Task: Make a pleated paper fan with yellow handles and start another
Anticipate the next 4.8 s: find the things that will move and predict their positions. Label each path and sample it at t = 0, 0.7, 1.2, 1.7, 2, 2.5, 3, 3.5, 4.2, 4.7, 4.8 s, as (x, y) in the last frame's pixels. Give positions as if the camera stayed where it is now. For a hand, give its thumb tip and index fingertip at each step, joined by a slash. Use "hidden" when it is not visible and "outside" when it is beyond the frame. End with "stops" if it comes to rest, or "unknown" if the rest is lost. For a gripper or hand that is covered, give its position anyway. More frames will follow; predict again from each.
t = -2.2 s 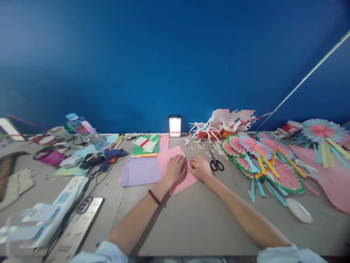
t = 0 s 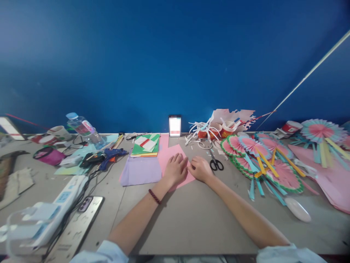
right hand: (191, 164)/(192, 169) (190, 162)/(189, 164) (189, 161)/(188, 163) (189, 162)/(189, 165) (190, 162)/(190, 166) (190, 164)/(191, 168) (191, 162)/(192, 167) (190, 161)/(189, 164) (190, 162)/(191, 166) stops

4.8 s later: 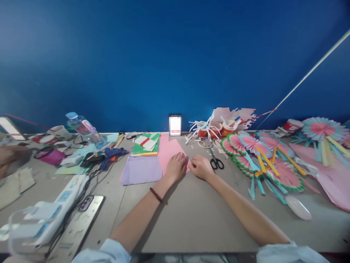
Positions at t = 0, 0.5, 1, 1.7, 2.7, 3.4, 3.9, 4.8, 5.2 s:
pink paper sheet: (174, 160) (175, 159) (174, 157) (174, 157) (175, 157) (175, 156) (175, 155) (176, 154) (179, 153)
left hand: (185, 163)/(189, 158) (185, 164)/(189, 158) (185, 163)/(186, 155) (185, 164)/(186, 155) (188, 165)/(186, 155) (187, 163)/(187, 161) (184, 163)/(185, 166) (182, 166)/(185, 160) (180, 162)/(185, 156)
right hand: (192, 162)/(193, 167) (191, 160)/(192, 165) (190, 161)/(190, 164) (191, 162)/(192, 167) (193, 161)/(192, 165) (194, 161)/(194, 164) (188, 163)/(189, 160) (190, 158)/(187, 152) (187, 162)/(188, 146)

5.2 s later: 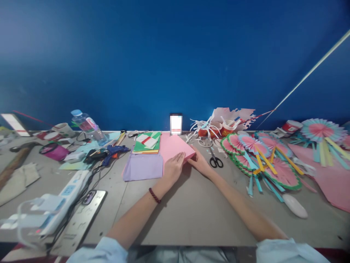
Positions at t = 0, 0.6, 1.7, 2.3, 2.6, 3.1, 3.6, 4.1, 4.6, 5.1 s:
pink paper sheet: (179, 151) (190, 147) (189, 167) (187, 167) (187, 167) (188, 167) (187, 168) (188, 168) (186, 164) (186, 164)
left hand: (180, 160)/(185, 154) (185, 162)/(195, 152) (184, 154)/(184, 147) (183, 154)/(183, 147) (183, 154)/(182, 147) (183, 154)/(183, 147) (182, 154)/(182, 147) (183, 157)/(182, 151) (182, 156)/(181, 148) (182, 156)/(180, 148)
right hand: (187, 160)/(188, 145) (201, 152)/(197, 138) unknown

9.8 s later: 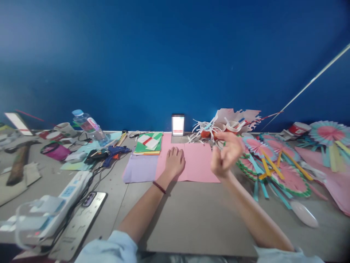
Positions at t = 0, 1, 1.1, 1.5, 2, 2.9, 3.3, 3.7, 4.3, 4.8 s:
right hand: (203, 143)/(205, 133) (188, 158)/(188, 150) (188, 158)/(188, 150) (189, 158)/(189, 151) (189, 158)/(191, 149) stops

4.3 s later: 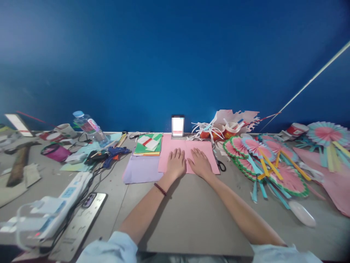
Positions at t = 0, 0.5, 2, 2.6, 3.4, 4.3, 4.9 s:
pink paper sheet: (186, 156) (186, 156) (173, 154) stops

